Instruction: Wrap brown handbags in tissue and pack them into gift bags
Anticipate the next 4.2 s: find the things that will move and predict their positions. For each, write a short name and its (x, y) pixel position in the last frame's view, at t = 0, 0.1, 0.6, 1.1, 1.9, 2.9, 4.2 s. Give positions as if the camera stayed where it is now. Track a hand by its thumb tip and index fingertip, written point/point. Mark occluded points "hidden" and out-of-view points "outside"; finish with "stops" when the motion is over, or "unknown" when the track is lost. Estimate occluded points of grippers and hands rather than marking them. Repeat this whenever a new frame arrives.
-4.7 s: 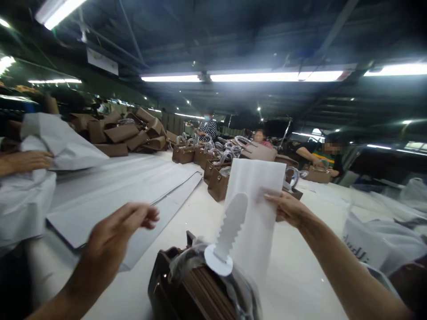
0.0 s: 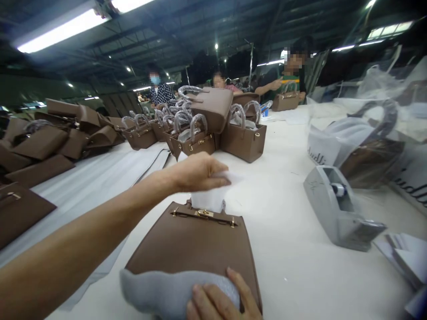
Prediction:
brown handbag with gold clasp: (193, 253) (196, 265) (174, 276) (172, 272) (168, 286) (163, 281) (160, 286)
white wrapping sheet: (183, 284) (196, 258) (184, 260) (187, 261) (181, 267) (178, 265) (181, 262)
left hand: (227, 185)/(217, 186) (215, 236)/(213, 238) (203, 295)/(212, 272) outside/(218, 304) (190, 319)/(211, 316) (190, 317)/(211, 313) outside
right hand: (197, 304)/(189, 305) (196, 304)/(188, 307) (218, 308)/(225, 281) (228, 276)/(231, 272) (351, 254)/(342, 236) (359, 248)/(375, 262) outside

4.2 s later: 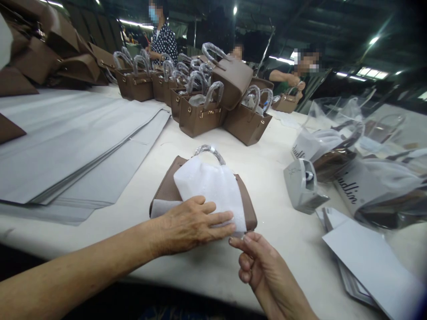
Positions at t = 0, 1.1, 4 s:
brown handbag with gold clasp: (202, 196) (205, 213) (197, 207)
white wrapping sheet: (207, 191) (205, 210) (196, 208)
left hand: (215, 232)/(234, 229) (158, 213)/(160, 210) (157, 217)/(161, 195)
right hand: (246, 233)/(249, 238) (186, 190)/(182, 180) unknown

